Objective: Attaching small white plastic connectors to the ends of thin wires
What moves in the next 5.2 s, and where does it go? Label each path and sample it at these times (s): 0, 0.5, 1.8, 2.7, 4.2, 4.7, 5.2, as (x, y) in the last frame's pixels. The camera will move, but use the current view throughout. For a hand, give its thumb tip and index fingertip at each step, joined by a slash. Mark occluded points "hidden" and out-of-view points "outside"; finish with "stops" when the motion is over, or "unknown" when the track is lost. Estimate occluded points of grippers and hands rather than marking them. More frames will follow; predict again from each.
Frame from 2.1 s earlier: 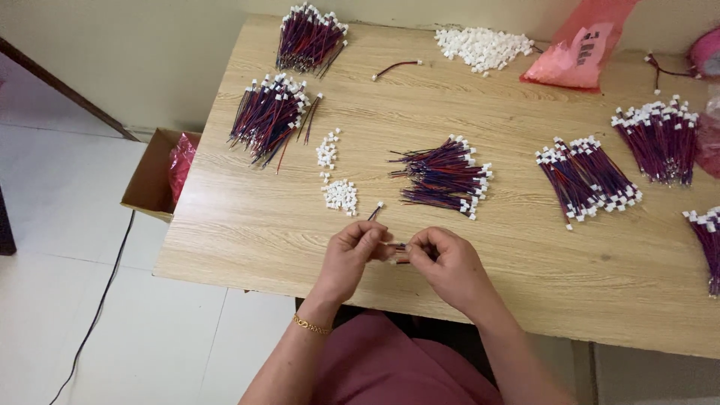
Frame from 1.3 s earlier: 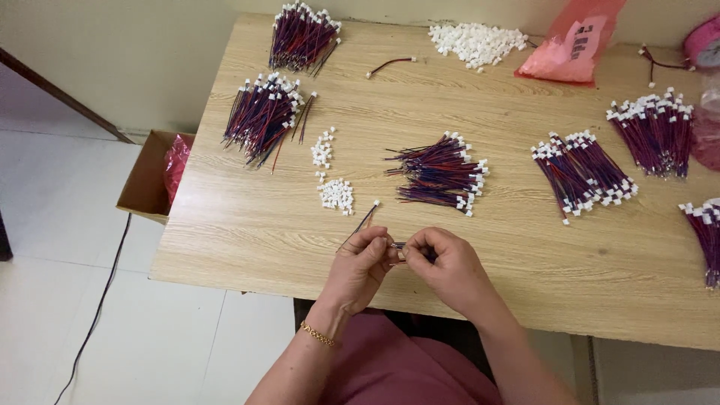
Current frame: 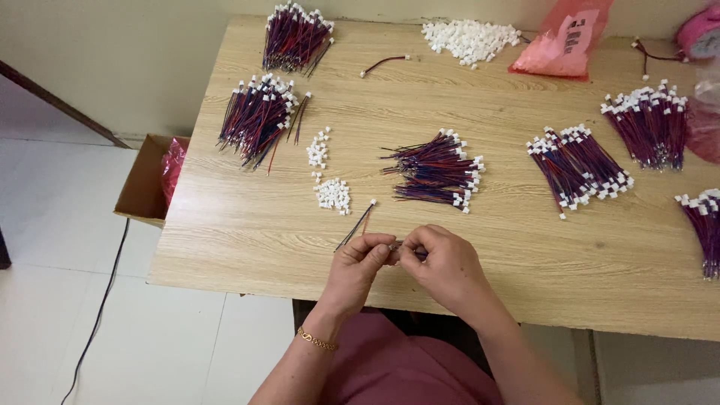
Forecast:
red and blue wire set with white plug: (403, 247) (400, 239) (405, 241) (409, 237) (404, 228) stops
red and blue wire set with white plug: (357, 225) (357, 225) (357, 225) (369, 208) (415, 227) (397, 244) (399, 237)
small white plastic connector: (391, 246) (390, 236) (391, 241) (394, 234) (397, 225) stops
left hand: (386, 247)/(391, 238) (382, 237)/(389, 229) (387, 241)/(392, 233) (370, 213)/(365, 211) (378, 235)/(380, 234) (397, 243)/(397, 241) (390, 235)/(393, 234)
right hand: (402, 250)/(408, 253) (399, 243)/(394, 235) (403, 247)/(410, 253) (414, 245)/(412, 241) (450, 219)/(447, 211) (406, 241)/(404, 243) (412, 239)/(408, 242)

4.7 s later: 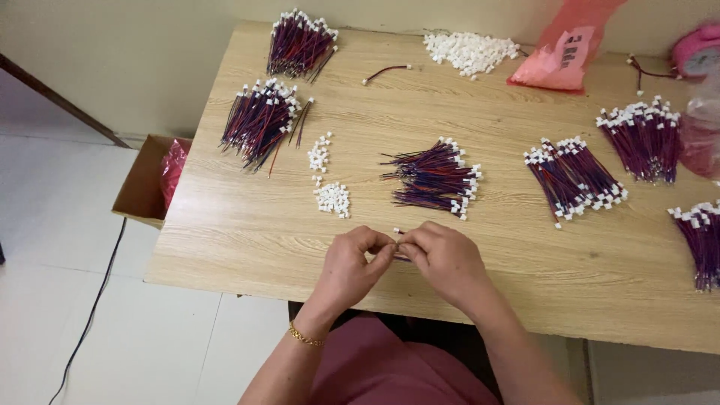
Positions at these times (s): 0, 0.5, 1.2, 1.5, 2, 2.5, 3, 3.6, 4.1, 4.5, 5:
left hand: (395, 248)/(396, 246) (389, 239)/(391, 239) (378, 236)/(380, 235) (347, 220)/(344, 214) (355, 221)/(353, 218) (387, 247)/(382, 235) (385, 245)/(386, 236) (392, 250)/(395, 241) (387, 243)/(390, 234) stops

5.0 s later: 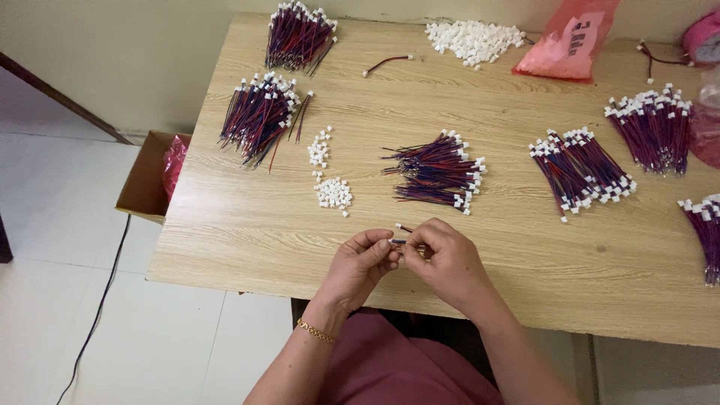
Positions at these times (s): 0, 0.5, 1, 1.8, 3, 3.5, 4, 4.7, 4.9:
red and blue wire set with white plug: (401, 243) (402, 243) (404, 242) (423, 243) (423, 243) (423, 243) hidden hidden hidden
red and blue wire set with white plug: hidden hidden hidden (454, 208) (431, 232) (409, 238) (407, 237) (401, 235) (397, 244)
left hand: (387, 242)/(390, 236) (388, 243)/(392, 236) (391, 243)/(395, 236) (395, 241)/(396, 233) (418, 237)/(421, 233) (396, 238)/(398, 242) (396, 237)/(377, 202) (390, 239)/(392, 240) (393, 246)/(393, 246)
right hand: (402, 250)/(410, 253) (404, 250)/(410, 255) (407, 246)/(413, 252) (456, 221)/(462, 213) (446, 239)/(447, 231) (427, 230)/(426, 219) (416, 240)/(413, 240) (413, 236)/(408, 227) (404, 246)/(400, 242)

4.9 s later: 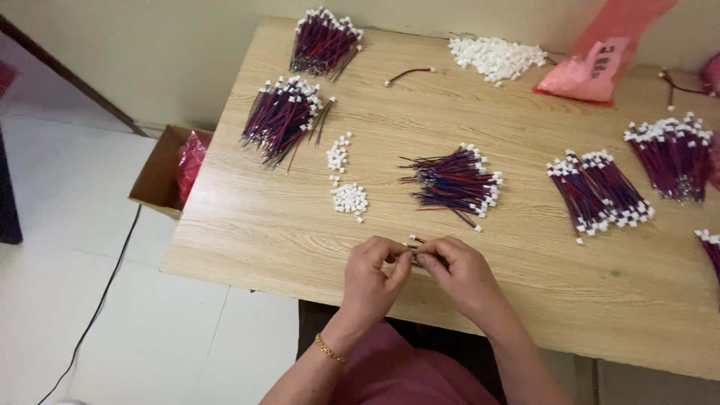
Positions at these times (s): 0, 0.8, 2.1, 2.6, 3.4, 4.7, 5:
left hand: (410, 254)/(410, 254) (361, 222)/(361, 223) (406, 251)/(408, 250) (402, 251)/(406, 245) stops

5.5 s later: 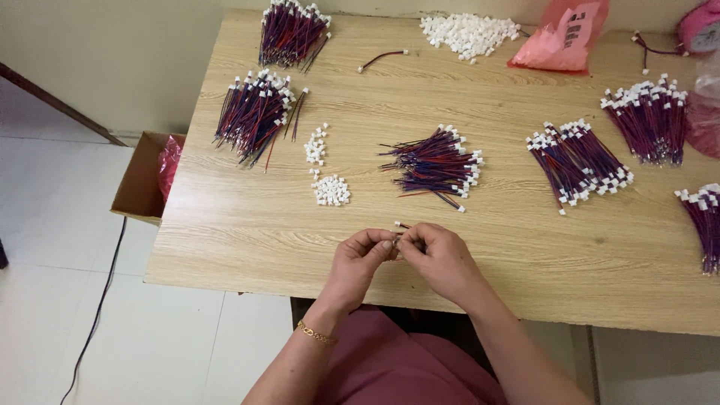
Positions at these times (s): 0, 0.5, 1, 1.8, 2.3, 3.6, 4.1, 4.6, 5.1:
red and blue wire set with white plug: (401, 237) (397, 236) (397, 236) (403, 232) (423, 234) (423, 234) (423, 234) hidden hidden
red and blue wire set with white plug: (446, 199) (446, 199) (446, 199) (446, 199) (447, 197) (414, 217) (412, 213) (396, 232) (395, 226)
left hand: (392, 242)/(395, 236) (380, 236)/(384, 229) (385, 238)/(387, 231) (388, 236)/(392, 229) (385, 231)/(388, 220) (414, 226)/(412, 201) (378, 224)/(384, 225) (394, 234)/(397, 238) (386, 230)/(390, 228)
right hand: (400, 243)/(402, 245) (396, 246)/(395, 247) (401, 242)/(407, 243) (409, 229)/(411, 230) (456, 208)/(465, 207) (430, 219)/(431, 210) (447, 214)/(451, 196) (402, 236)/(399, 235) (407, 229)/(405, 232)

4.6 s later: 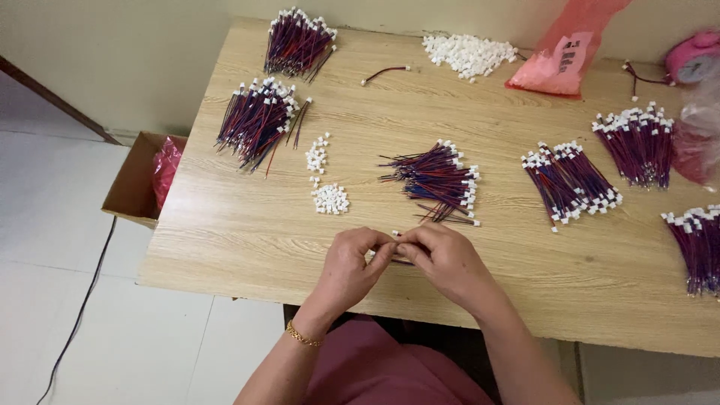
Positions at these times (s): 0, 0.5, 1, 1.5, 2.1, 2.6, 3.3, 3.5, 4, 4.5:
left hand: (395, 244)/(397, 248) (385, 240)/(389, 238) (382, 242)/(385, 244) (345, 219)/(345, 207) (351, 216)/(352, 214) (375, 233)/(382, 228) (378, 238)/(384, 232) (378, 237)/(385, 233) (384, 242)/(388, 236) (379, 235)/(385, 233)

